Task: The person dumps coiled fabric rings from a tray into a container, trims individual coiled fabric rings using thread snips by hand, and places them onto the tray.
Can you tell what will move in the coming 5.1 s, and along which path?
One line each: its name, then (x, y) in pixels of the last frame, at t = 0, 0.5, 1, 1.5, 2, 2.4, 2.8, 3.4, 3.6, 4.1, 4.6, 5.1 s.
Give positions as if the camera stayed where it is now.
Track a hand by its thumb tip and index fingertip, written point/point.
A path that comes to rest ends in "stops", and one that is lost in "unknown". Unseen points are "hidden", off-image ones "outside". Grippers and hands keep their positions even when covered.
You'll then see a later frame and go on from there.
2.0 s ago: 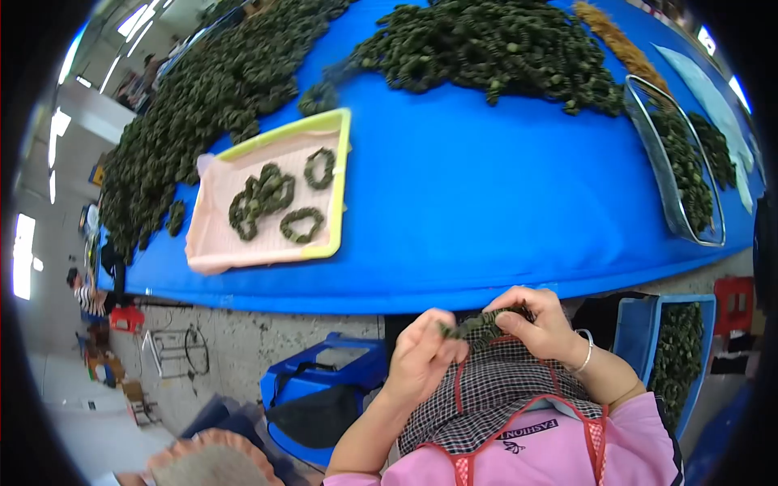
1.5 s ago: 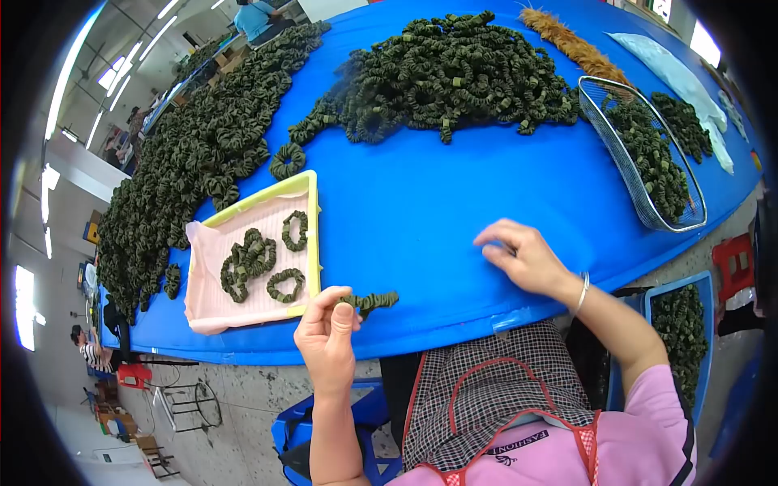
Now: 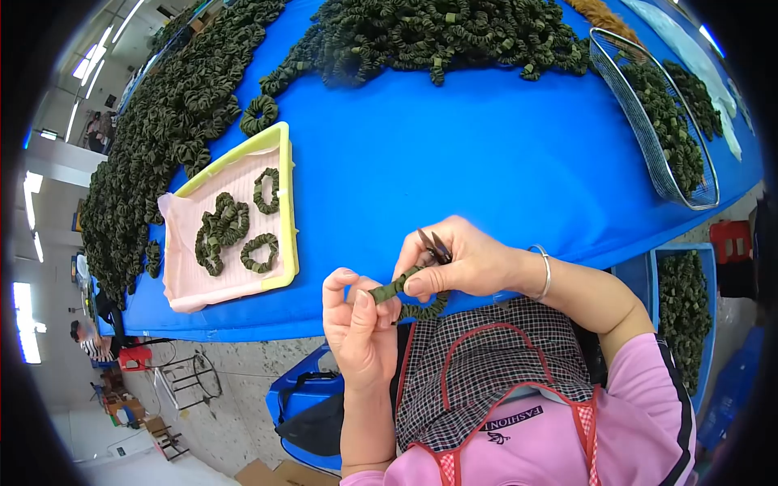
green coiled fabric ring: (413, 295) (424, 282) (411, 286) (395, 302) (397, 302) (425, 317) (438, 312) (444, 312) (446, 312) (444, 312) (441, 313) (449, 317)
metal thread snips: (435, 248) (433, 231) (423, 240) (449, 262) (445, 260) (443, 253) (449, 329) (453, 309) (455, 307) (454, 306) (454, 306) (479, 293)
left hand: (362, 292)/(353, 272) (361, 266)/(364, 251) (347, 269)/(346, 258) (399, 314)/(393, 318) (400, 306)/(387, 300) (400, 313)/(418, 301) (421, 311)/(431, 296) (430, 315)/(436, 298) (431, 316)/(438, 298) (430, 315)/(439, 299) (428, 313)/(437, 300) (435, 321)/(440, 310)
right hand: (408, 288)/(405, 284) (412, 262)/(412, 271) (403, 271)/(404, 276) (423, 300)/(415, 292) (419, 299)/(411, 288) (426, 273)/(432, 244) (451, 336)/(454, 306) (462, 315)/(462, 297) (463, 313)/(464, 296) (463, 312)/(466, 296) (460, 312)/(461, 298) (454, 311)/(455, 286)

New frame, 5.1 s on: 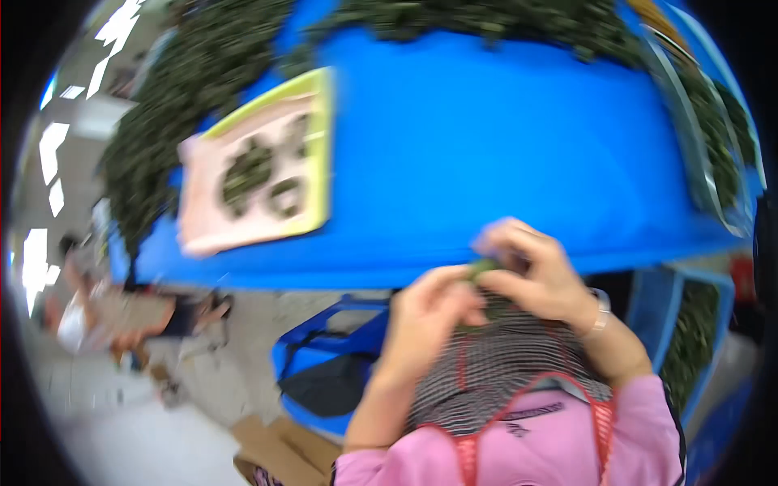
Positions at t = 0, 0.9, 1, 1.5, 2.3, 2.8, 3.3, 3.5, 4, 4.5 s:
green coiled fabric ring: (480, 282) (464, 323) (479, 320) (469, 310) (492, 315) (499, 303) (479, 290) (487, 287) (495, 290) (502, 306)
metal thread snips: (515, 260) (504, 296) (525, 283) (527, 271) (528, 287) (521, 294) (527, 258) (532, 255) (554, 256) (557, 287)
left hand: (465, 285)/(471, 274) (434, 319)/(427, 305) (436, 321)/(432, 307) (413, 321)/(414, 297) (478, 309)/(479, 301) (478, 290)/(471, 288) (438, 273)/(454, 269) (443, 271)/(463, 269) (459, 274)/(469, 264) (499, 309)/(497, 293)
right hand: (487, 276)/(491, 250) (473, 306)/(474, 296) (485, 295)/(484, 285) (503, 275)/(495, 262) (500, 303)/(501, 296) (486, 316)/(486, 297) (495, 285)/(490, 265) (501, 279)/(496, 263) (518, 283)/(514, 270) (529, 296)/(538, 283)

